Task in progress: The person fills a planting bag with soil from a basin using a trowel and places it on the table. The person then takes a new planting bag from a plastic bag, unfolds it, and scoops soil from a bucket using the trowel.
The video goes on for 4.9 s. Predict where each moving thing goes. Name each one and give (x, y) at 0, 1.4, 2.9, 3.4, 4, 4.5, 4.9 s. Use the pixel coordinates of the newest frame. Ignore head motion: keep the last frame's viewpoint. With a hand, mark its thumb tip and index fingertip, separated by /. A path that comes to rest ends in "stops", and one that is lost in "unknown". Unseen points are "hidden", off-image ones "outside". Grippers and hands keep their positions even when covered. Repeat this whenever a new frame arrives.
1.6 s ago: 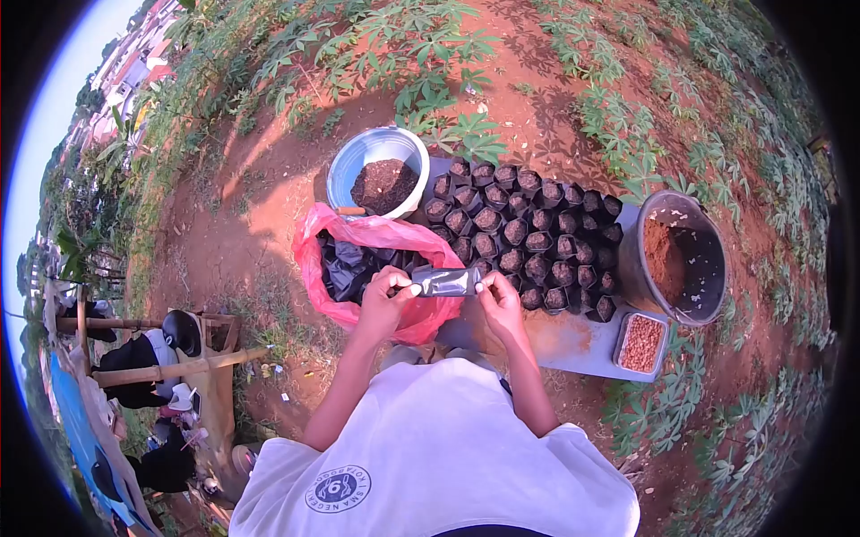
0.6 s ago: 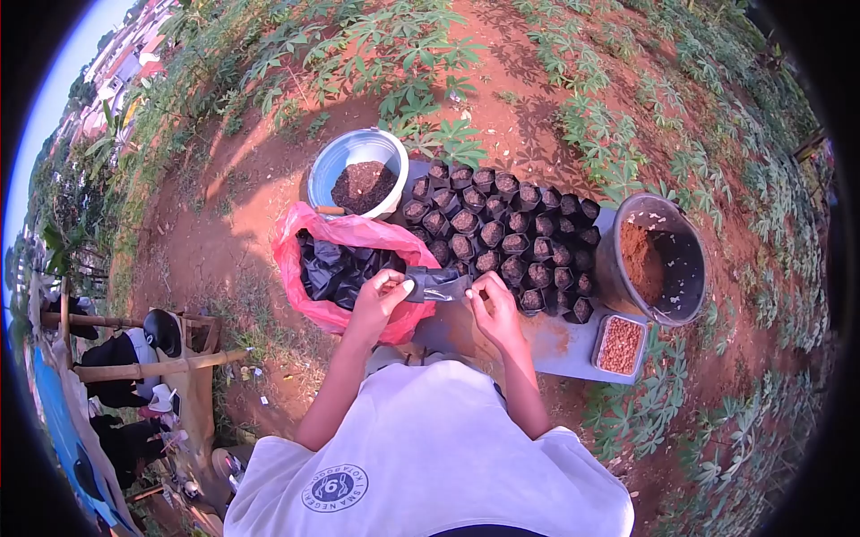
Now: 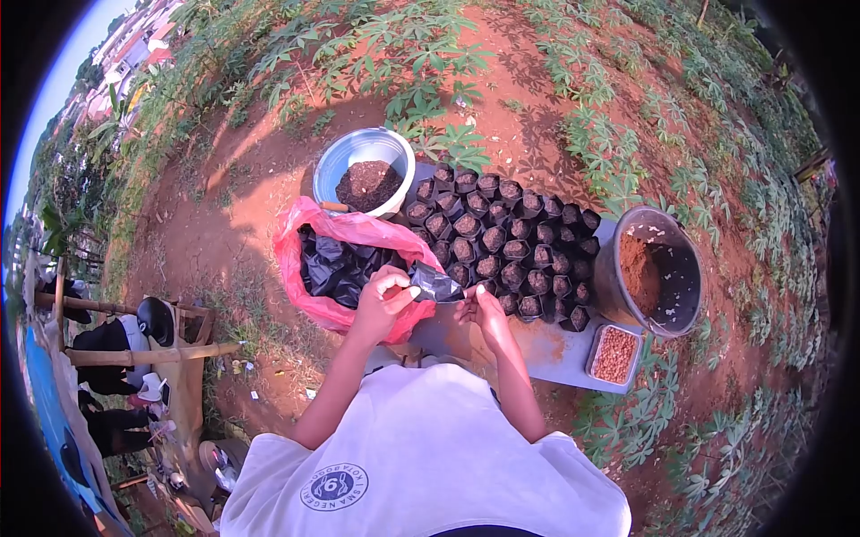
black plastic planting bag: (435, 285) (433, 286) (348, 265) (367, 257) (395, 266) (399, 273) (395, 279)
left hand: (414, 293)/(409, 290) (409, 286)/(405, 285) (331, 268)/(321, 273) (343, 255)/(345, 257) (376, 279)/(369, 276) (371, 277)/(370, 280) (368, 280)/(369, 285)
right hand: (480, 287)/(461, 295) (456, 288)/(455, 296) (374, 276)/(380, 275) (402, 276)/(403, 270) (425, 274)/(428, 281) stops

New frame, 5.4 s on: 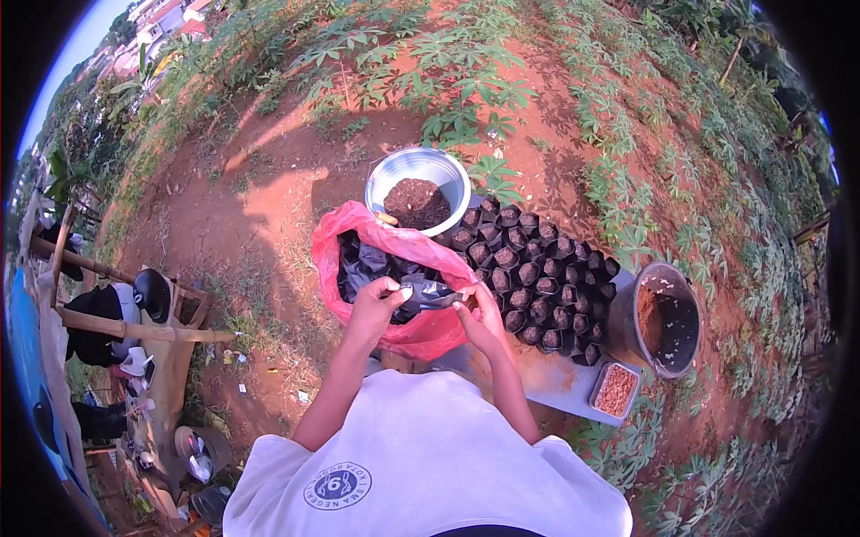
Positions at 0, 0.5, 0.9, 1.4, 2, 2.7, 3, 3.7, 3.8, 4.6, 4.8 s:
black plastic planting bag: (430, 294) (418, 282) (416, 279) (413, 292) (406, 305) (412, 291) (413, 292) (409, 273) stops
left hand: (408, 290)/(404, 294) (403, 291)/(387, 284) (393, 275)/(389, 271) (391, 274)/(392, 271) (388, 275)/(393, 275) (391, 247)/(403, 250) (400, 263)/(401, 265) (397, 274)/(392, 267) (399, 280)/(397, 273) (407, 284)/(400, 270) (408, 280)/(400, 272)
right hand: (457, 304)/(462, 299) (451, 285)/(436, 295) (440, 284)/(439, 288) (449, 278)/(448, 273) (420, 279)/(416, 278) (434, 273)/(436, 271) (432, 267)/(427, 262) (431, 275)/(428, 258) (438, 269)/(438, 250) (426, 283)/(432, 277) (423, 280)/(431, 272)

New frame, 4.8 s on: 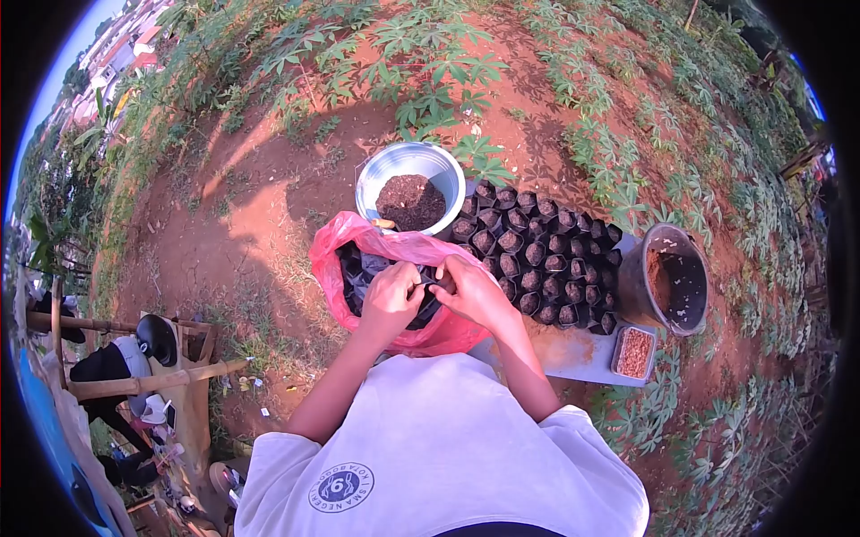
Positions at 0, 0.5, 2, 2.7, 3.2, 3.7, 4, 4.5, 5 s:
black plastic planting bag: (429, 285) (429, 283) (423, 271) (418, 281) (411, 294) (395, 280) (391, 276) (380, 274) (376, 275)
left hand: (423, 290)/(414, 284) (418, 291)/(409, 294) (408, 287)/(402, 286) (406, 295)/(398, 293) (393, 294)/(391, 294) (386, 293)/(378, 290) (383, 290)/(372, 291) (377, 299)/(367, 297) (368, 291)/(357, 286)
right hand: (439, 289)/(447, 279) (444, 292)/(455, 282) (431, 284)/(440, 287) (423, 291)/(438, 292) (422, 304)/(429, 306) (403, 291)/(416, 280) (391, 285)/(405, 279) (389, 288)/(401, 275) (388, 300)/(396, 276)

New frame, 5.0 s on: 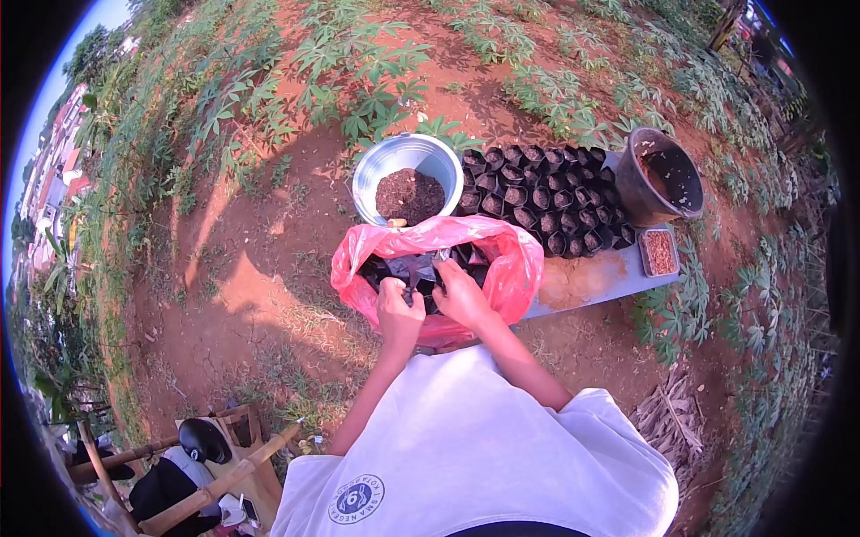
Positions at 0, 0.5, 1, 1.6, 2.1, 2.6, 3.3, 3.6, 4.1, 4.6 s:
black plastic planting bag: (418, 271) (413, 275) (415, 281) (426, 291) (415, 275) (416, 275) (420, 278) (417, 278) (437, 276) (468, 258)
left hand: (416, 290)/(403, 289) (419, 294)/(408, 300) (405, 302)/(394, 302) (412, 300)/(408, 302) (408, 293)/(399, 290) (421, 299)/(411, 293) (412, 298)/(406, 294) (408, 298)/(407, 292) (434, 298)/(426, 292) (468, 278)/(462, 283)
right hand: (440, 289)/(437, 264) (436, 298)/(425, 265) (435, 293)/(443, 280) (443, 293)/(447, 288) (426, 290)/(439, 297) (433, 293)/(444, 281) (445, 291)/(449, 282) (439, 294)/(445, 287) (460, 283)/(463, 274) (477, 271)/(489, 262)

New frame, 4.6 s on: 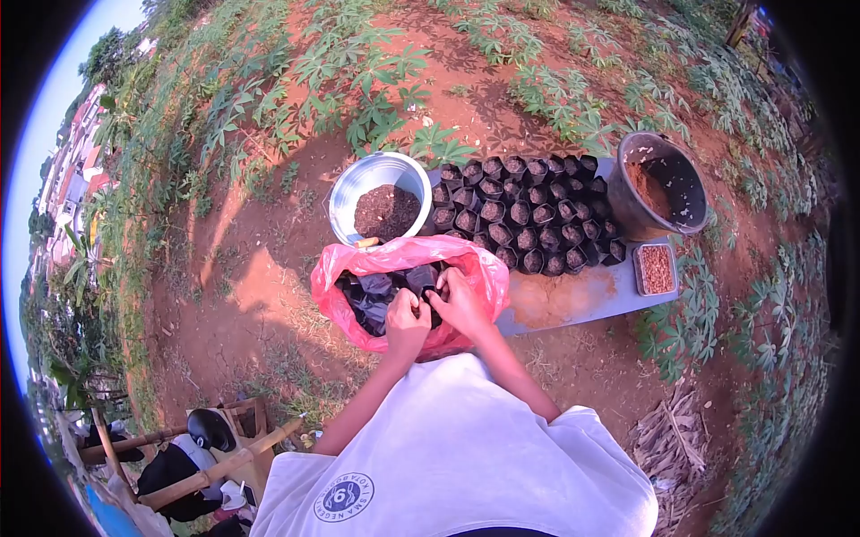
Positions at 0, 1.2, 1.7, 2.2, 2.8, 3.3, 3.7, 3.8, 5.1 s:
black plastic planting bag: (422, 282) (435, 296) (435, 293) (434, 293) (435, 291) (430, 297) (409, 293) (392, 292) (326, 276)
left hand: (422, 301)/(413, 306) (429, 316)/(423, 315) (424, 314)/(418, 311) (436, 308)/(426, 309) (431, 311)/(418, 312) (422, 316)/(413, 315) (404, 313)/(390, 308) (386, 313)/(373, 308) (317, 279)/(311, 275)
right hand: (431, 294)/(442, 286) (458, 299)/(458, 293) (460, 300)/(460, 291) (446, 309)/(451, 297) (457, 295)/(461, 289) (452, 310)/(458, 295) (430, 302)/(437, 291) (412, 306)/(418, 292) (385, 247)/(386, 235)

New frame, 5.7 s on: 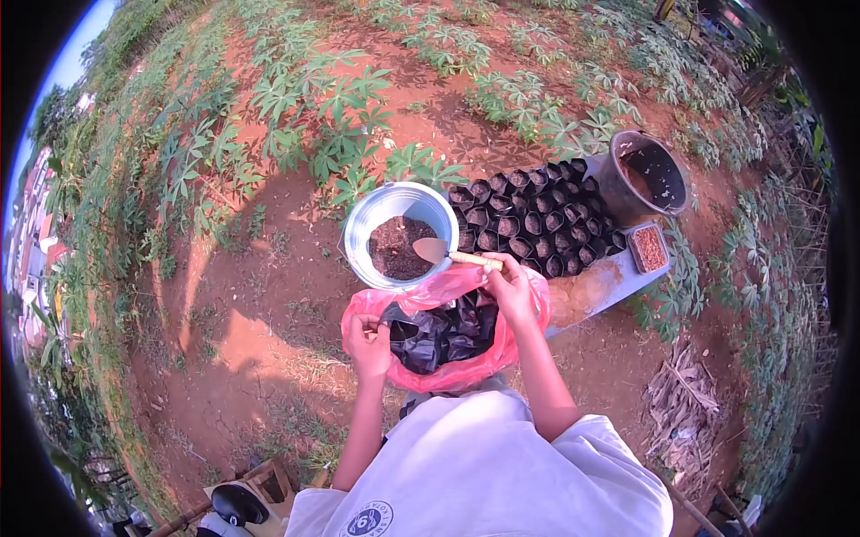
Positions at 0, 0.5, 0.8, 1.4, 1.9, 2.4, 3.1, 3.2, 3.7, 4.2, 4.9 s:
black plastic planting bag: (399, 324) (548, 330) (624, 335) (644, 300) (641, 240) (620, 222) (640, 199) (643, 197) (654, 193) stops
trowel with wooden handle: (451, 255) (580, 289) (620, 304) (646, 277) (661, 226) (655, 188) (633, 185) (629, 186) stops
left hand: (383, 322)/(376, 320) (538, 321)/(533, 320) (614, 331)/(612, 327) (645, 311)/(636, 285) (644, 242)/(631, 226) (614, 215)/(609, 208) (639, 193)/(630, 191) (643, 192)/(633, 189) (654, 188)/(645, 185) (660, 190)/(652, 187) (660, 192)/(651, 188)
right hand: (486, 266)/(484, 256) (599, 331)/(594, 313) (631, 337)/(638, 327) (649, 298)/(651, 295) (674, 233)/(665, 232) (677, 191)/(676, 183) (656, 180)/(654, 175) (653, 181)/(650, 177) (645, 176)/(641, 175) stops

